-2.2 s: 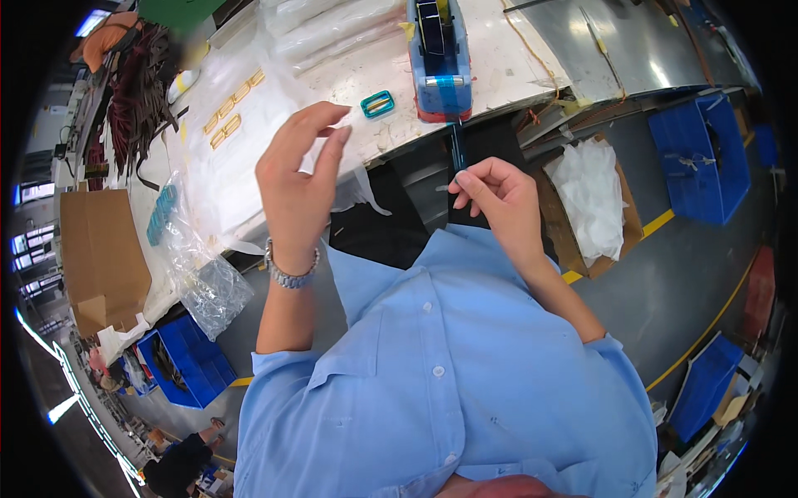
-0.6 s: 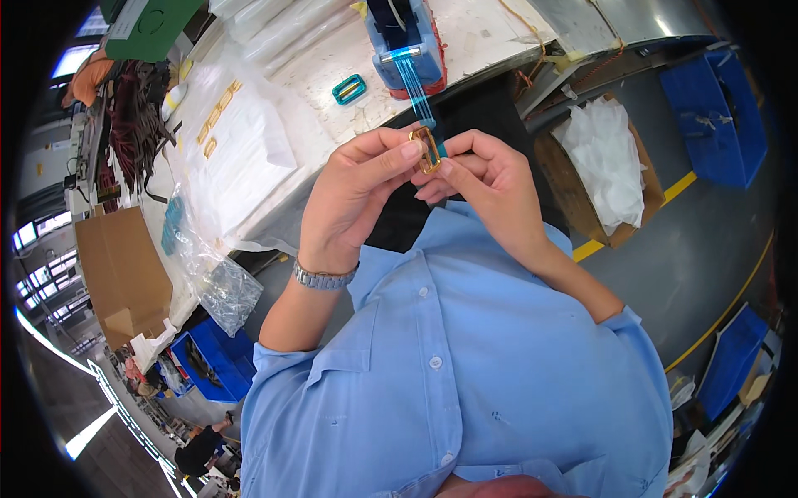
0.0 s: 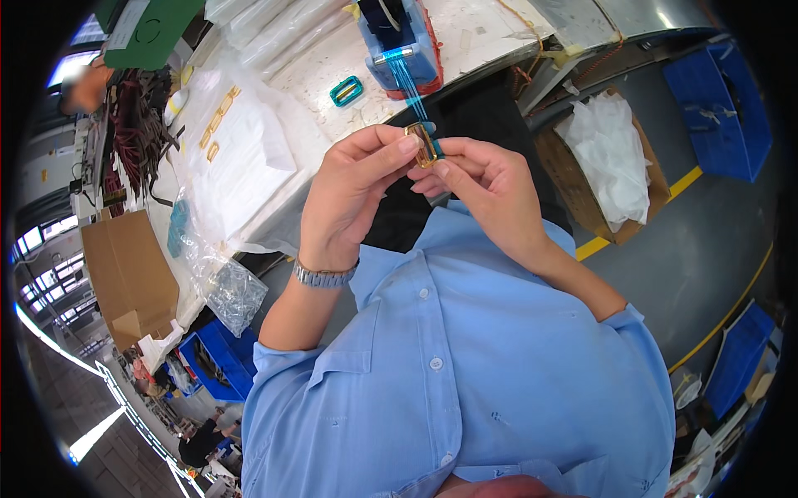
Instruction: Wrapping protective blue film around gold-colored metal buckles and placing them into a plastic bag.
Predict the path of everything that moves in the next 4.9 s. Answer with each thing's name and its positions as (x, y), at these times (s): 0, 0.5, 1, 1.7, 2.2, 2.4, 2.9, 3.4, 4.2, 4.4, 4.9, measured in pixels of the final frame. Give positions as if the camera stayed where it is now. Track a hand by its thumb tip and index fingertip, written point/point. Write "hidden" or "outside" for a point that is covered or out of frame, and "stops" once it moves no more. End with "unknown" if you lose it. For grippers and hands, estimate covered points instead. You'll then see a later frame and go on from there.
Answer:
gold metal buckle: (421, 144) (424, 141) (426, 138) (426, 137) (416, 126) (414, 119) (415, 111) (407, 117) (413, 121) (408, 114) (406, 98)
strip of blue protective film: (413, 97) (410, 95) (412, 94) (411, 92) (408, 88) (408, 84) (409, 82) (404, 83) (406, 85) (404, 82) (402, 75)
left hand: (403, 139)/(409, 141) (414, 132)/(420, 138) (414, 135)/(421, 139) (417, 133)/(430, 133) (404, 124)/(423, 131) (404, 122)/(420, 127) (411, 137)/(418, 138) (414, 141)/(406, 129) (409, 113)/(412, 131) (408, 106)/(403, 128) (399, 92)/(391, 117)
right hand: (443, 163)/(422, 148) (430, 166)/(421, 153) (432, 155)/(421, 145) (431, 159)/(421, 151) (424, 157)/(438, 135) (414, 144)/(422, 93) (415, 133)/(411, 95) (415, 137)/(409, 106) (430, 151)/(417, 137) (420, 142)/(420, 96) (404, 125)/(405, 88)

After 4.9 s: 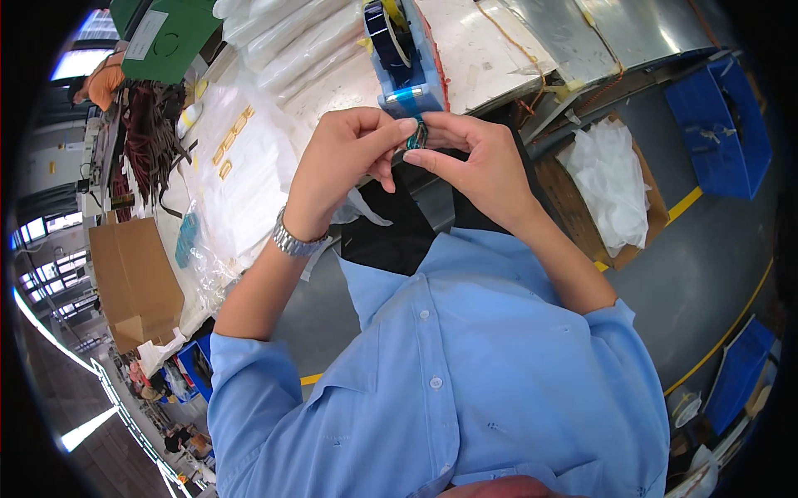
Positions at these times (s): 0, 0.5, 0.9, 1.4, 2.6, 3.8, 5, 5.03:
gold metal buckle: (416, 136) (418, 136) (421, 130) (434, 158) (352, 116) hidden (357, 116) (357, 116)
left hand: (410, 128)/(401, 150) (414, 165)/(410, 150) (416, 149)/(417, 142) (432, 171)/(435, 160) (356, 131)/(340, 114) (365, 72)/(363, 32) (222, 172)/(220, 171) (220, 173)/(218, 174)
right hand: (413, 160)/(415, 123) (413, 156)/(410, 130) (415, 138)/(418, 114) (440, 155)/(434, 154) (450, 89)/(445, 87) (432, 187)/(431, 193) (439, 208)/(435, 212) (439, 209)/(435, 213)

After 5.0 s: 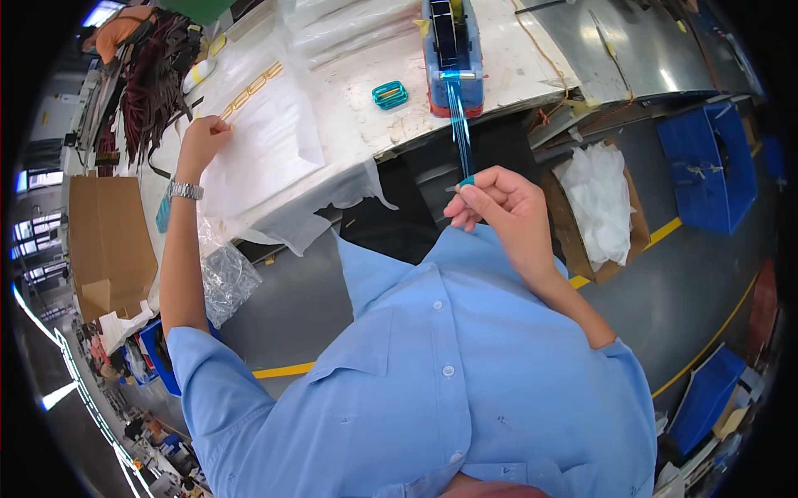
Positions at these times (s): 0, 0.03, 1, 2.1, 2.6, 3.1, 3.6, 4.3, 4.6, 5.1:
gold metal buckle: (228, 127) (227, 128) (458, 181) (469, 177) (470, 178) (471, 175) (460, 163) (461, 148) (460, 143) (456, 127)
strip of blue protective film: (460, 134) (461, 133) (458, 128) (461, 122) (461, 122) (462, 121) (458, 114) (459, 110) (459, 106) (453, 95)
left hand: (226, 131)/(223, 131) (223, 133)/(221, 133) (448, 174)/(448, 176) (459, 174)/(459, 176) (461, 171)/(470, 170) (467, 168)/(472, 172) (456, 160)/(460, 171) (446, 164)/(450, 173) (456, 162)/(458, 153) (455, 113)/(452, 131)
right hand: (468, 189)/(462, 194) (469, 190)/(462, 194) (471, 197)/(455, 185) (466, 196)/(458, 176) (473, 197)/(459, 181) (470, 194)/(460, 182) (463, 197)/(467, 182) (460, 164)/(458, 134) (460, 158)/(455, 139) (459, 155)/(450, 139)

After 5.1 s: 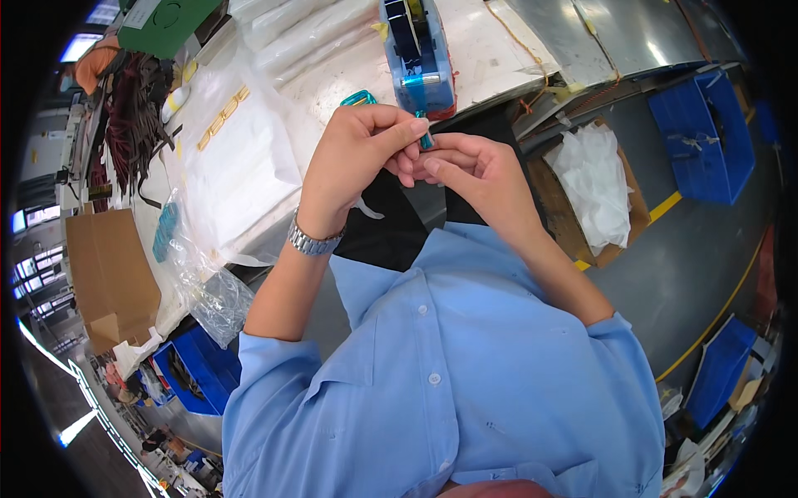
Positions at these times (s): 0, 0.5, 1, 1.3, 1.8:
gold metal buckle: (424, 134) (415, 116) (415, 112) (435, 135) (424, 195)
left hand: (421, 120)/(421, 138) (411, 99)/(396, 128) (408, 140)/(413, 100) (430, 165)/(430, 134) (417, 208)/(416, 177)
right hand: (431, 164)/(421, 146) (414, 139)/(418, 98) (410, 123)/(410, 100) (427, 152)/(429, 142) (431, 180)/(424, 183)

